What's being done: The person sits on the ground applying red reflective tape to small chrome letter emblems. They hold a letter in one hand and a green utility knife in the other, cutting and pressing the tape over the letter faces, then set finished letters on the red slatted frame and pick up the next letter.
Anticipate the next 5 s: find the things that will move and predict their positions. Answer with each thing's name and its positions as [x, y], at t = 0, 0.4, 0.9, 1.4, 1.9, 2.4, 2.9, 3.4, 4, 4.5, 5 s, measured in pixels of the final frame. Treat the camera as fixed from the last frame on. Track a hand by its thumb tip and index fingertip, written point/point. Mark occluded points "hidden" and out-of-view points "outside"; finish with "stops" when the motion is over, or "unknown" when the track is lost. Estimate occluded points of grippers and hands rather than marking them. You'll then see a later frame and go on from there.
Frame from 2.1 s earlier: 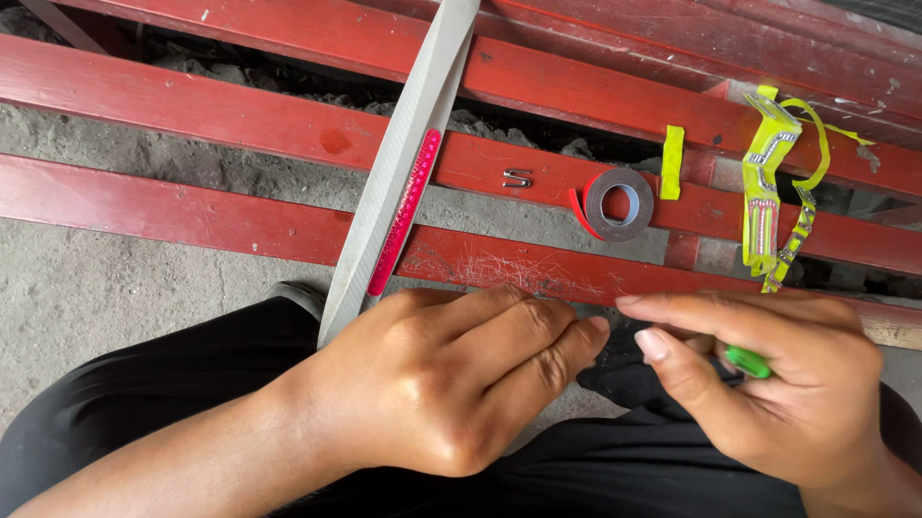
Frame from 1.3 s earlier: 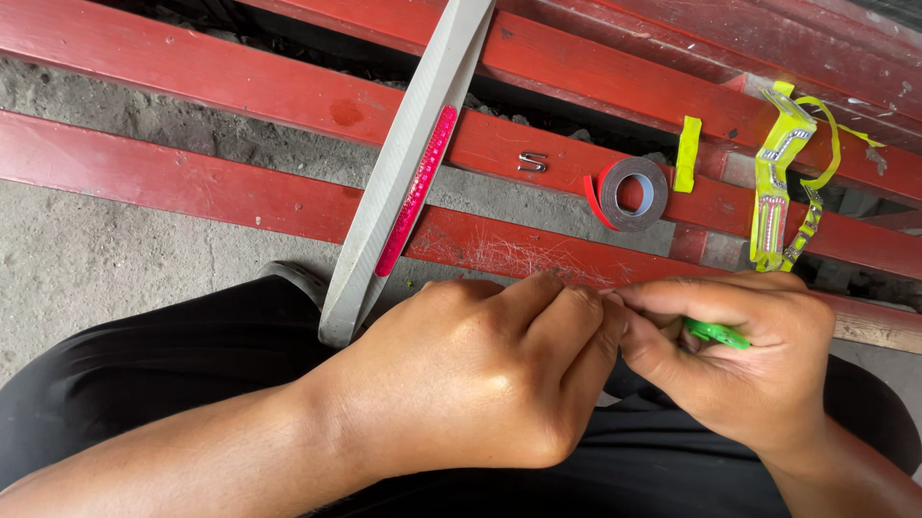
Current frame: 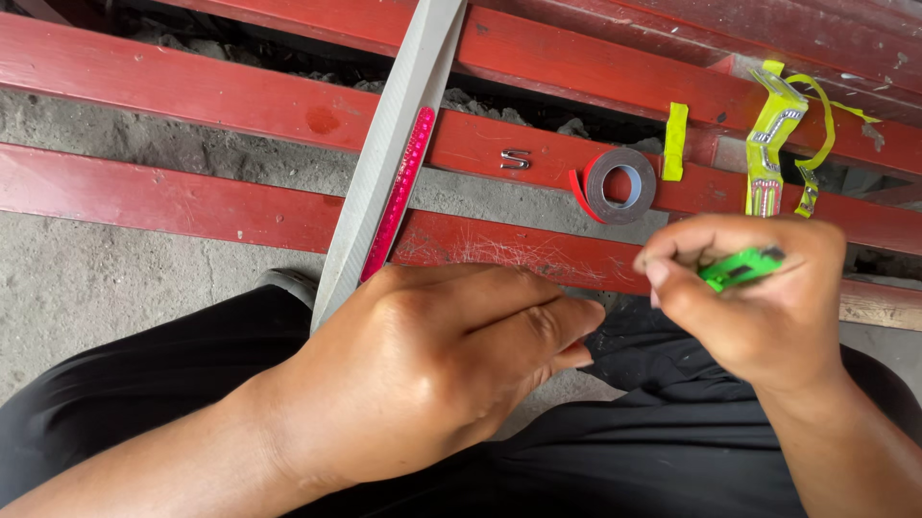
green utility knife: [739, 268] [743, 336] [795, 414] [804, 413] [821, 443] [827, 446] [740, 363] [715, 345] [710, 336] [752, 384] [760, 384]
chrome letter E with red tape: hidden [607, 351] [612, 345] [619, 367] [624, 399] [628, 400] [607, 391] [617, 379] [622, 358] stops
left hand: [571, 371]/[583, 322] [597, 388]/[632, 323] [606, 379]/[636, 309] [609, 421]/[631, 339] [619, 441]/[655, 372] [616, 441]/[645, 378] [609, 415]/[669, 356] [600, 410]/[663, 352] [595, 393]/[623, 333] [615, 403]/[649, 321] [615, 415]/[653, 326]
right hand: [662, 266]/[650, 262] [693, 344]/[699, 366] [644, 363]/[674, 327] [646, 356]/[667, 323] [646, 381]/[667, 360] [676, 398]/[672, 360] [640, 398]/[630, 385] [614, 399]/[602, 364] [630, 384]/[596, 366] [652, 377]/[629, 349] [663, 370]/[646, 345]

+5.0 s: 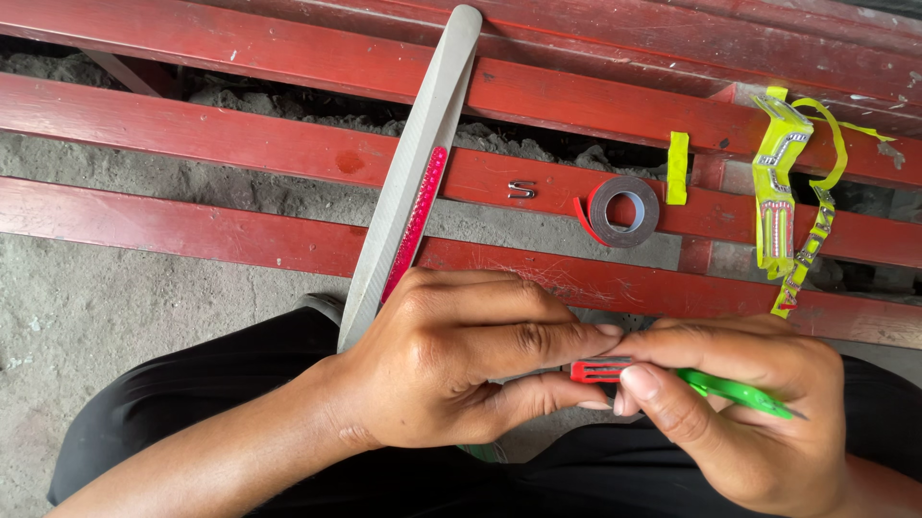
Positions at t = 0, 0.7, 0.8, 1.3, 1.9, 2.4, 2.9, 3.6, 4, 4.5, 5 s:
green utility knife: [732, 393] [712, 375] [713, 376] [665, 403] [630, 381] [620, 370] [610, 366] stops
chrome letter E with red tape: [601, 370] [591, 384] [589, 388] [573, 353] [560, 340] [562, 352] [552, 356] [556, 356] [558, 357] [563, 357] [565, 353]
left hand: [588, 416]/[613, 335] [577, 444]/[620, 351] [568, 441]/[613, 368] [574, 400]/[592, 328] [566, 380]/[570, 312] [562, 374]/[574, 321] [565, 368]/[569, 330] [554, 361]/[567, 320] [562, 362]/[570, 325] [560, 361]/[571, 325] [573, 366]/[571, 325]
right hand: [642, 380]/[628, 357] [633, 383]/[607, 365] [631, 388]/[609, 363] [650, 434]/[608, 284] [598, 391]/[619, 275] [592, 375]/[585, 295] [581, 375]/[581, 294] [581, 376]/[581, 302] [580, 386]/[587, 303] [586, 383]/[593, 310] [578, 368]/[588, 288]

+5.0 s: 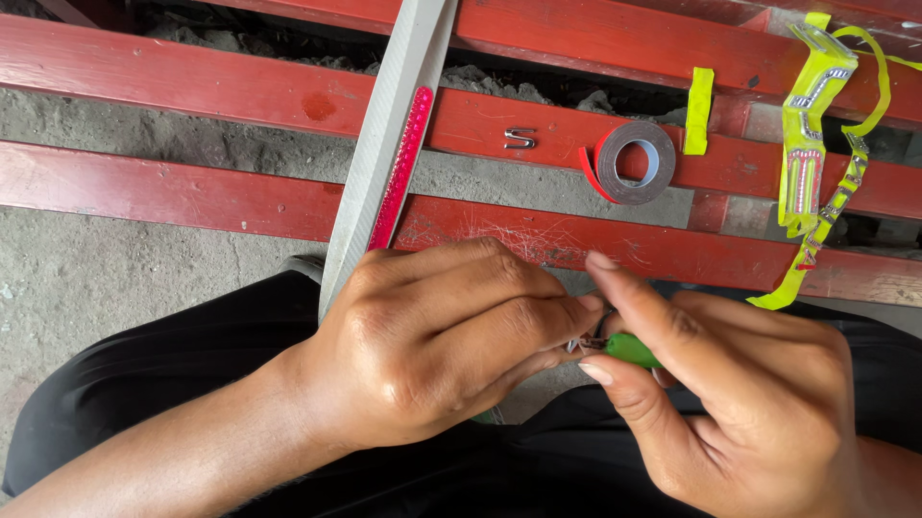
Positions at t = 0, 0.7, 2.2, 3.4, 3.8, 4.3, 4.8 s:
green utility knife: [630, 350] [739, 429] [829, 312] [633, 356] [625, 359] stops
left hand: [584, 357]/[585, 309] [571, 373]/[586, 312] [561, 390]/[587, 325] [573, 388]/[610, 308] [566, 378]/[583, 323] [560, 381]/[578, 318] [557, 383]/[575, 329]
right hand: [586, 349]/[601, 257] [613, 359]/[627, 319] [718, 328]/[723, 298] [587, 364]/[622, 225] [583, 359]/[605, 231] [581, 351]/[590, 239] [585, 347]/[588, 244]

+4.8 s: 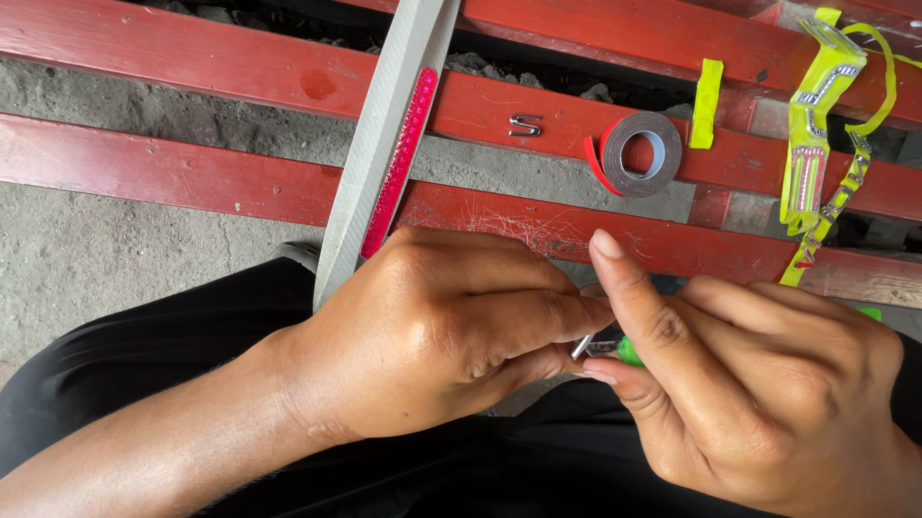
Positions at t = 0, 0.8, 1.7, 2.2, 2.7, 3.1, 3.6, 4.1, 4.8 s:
green utility knife: [630, 351] [656, 357] [648, 349] [662, 354] [702, 367] [740, 405] [659, 377] [726, 396] [728, 338]
chrome letter E with red tape: [582, 345] [603, 341] [600, 345] [608, 345] [605, 336] [596, 344] [585, 323] [559, 286] [590, 318]
left hand: [565, 375]/[587, 320] [580, 374]/[633, 311] [610, 365]/[594, 323] [616, 361]/[601, 320] [602, 351]/[601, 312] [608, 367]/[606, 316] [574, 352]/[571, 307] [541, 313]/[532, 276] [576, 361]/[602, 292]
right hand: [592, 339]/[602, 232] [598, 360]/[647, 218] [596, 354]/[639, 226] [614, 389]/[633, 247] [617, 392]/[656, 280] [597, 350]/[635, 326] [640, 305]/[618, 304] [640, 362]/[648, 367] [655, 299]/[648, 310]

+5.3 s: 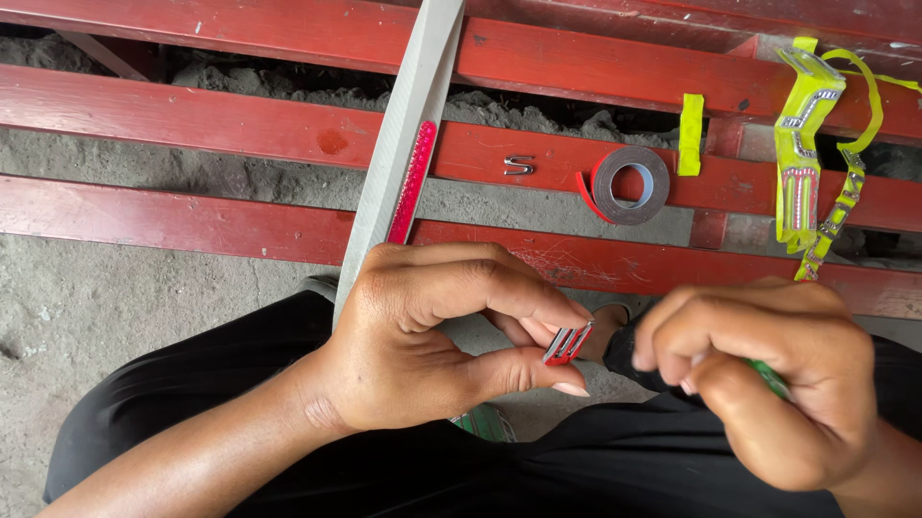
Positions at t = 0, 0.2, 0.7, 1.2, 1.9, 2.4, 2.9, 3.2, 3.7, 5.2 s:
green utility knife: [768, 378] [756, 352] [697, 353] [690, 372] [696, 389] [687, 359] [683, 357] [716, 359] [747, 419] [748, 322]
chrome letter E with red tape: [568, 342] [564, 344] [578, 361] [574, 376] [576, 382] [569, 352] [577, 349] [585, 347] [604, 383] [623, 284]
left hand: [567, 382]/[575, 316] [571, 383]/[581, 319] [568, 393]/[577, 338] [569, 419]/[578, 358] [563, 413]/[577, 357] [560, 406]/[561, 328] [568, 403]/[577, 321] [579, 411]/[600, 317] [593, 424]/[635, 358] [571, 271]/[591, 260]
right hand: [684, 338]/[675, 361] [663, 321]/[650, 332] [608, 374]/[592, 338] [603, 381]/[588, 367] [607, 369]/[585, 357] [610, 357]/[573, 359] [601, 367]/[592, 382] [644, 352]/[606, 384] [628, 398]/[608, 391] [623, 310]/[639, 248]

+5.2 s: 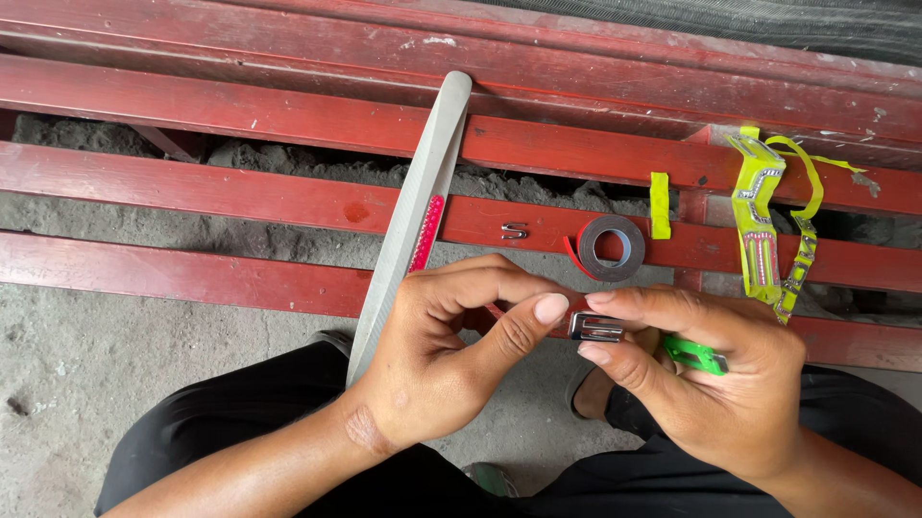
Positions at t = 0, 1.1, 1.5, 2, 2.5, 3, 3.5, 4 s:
green utility knife: [694, 355] [678, 361] [688, 370] [698, 387] [706, 395] [704, 400] [702, 394] [697, 369]
chrome letter E with red tape: [596, 327] [578, 344] [578, 351] [576, 378] [578, 384] [575, 389] [580, 371] [590, 375]
left hand: [551, 314]/[567, 306] [550, 363]/[563, 311] [553, 374]/[572, 343] [550, 414]/[570, 360] [551, 424]/[559, 367] [551, 421]/[561, 360] [554, 388]/[553, 384] [569, 419]/[565, 380]
right hand: [598, 349]/[606, 298] [592, 367]/[583, 329] [594, 360]/[589, 330] [600, 378]/[595, 341] [604, 378]/[597, 346] [606, 382]/[597, 352] [611, 379]/[602, 349] [633, 384]/[609, 365]

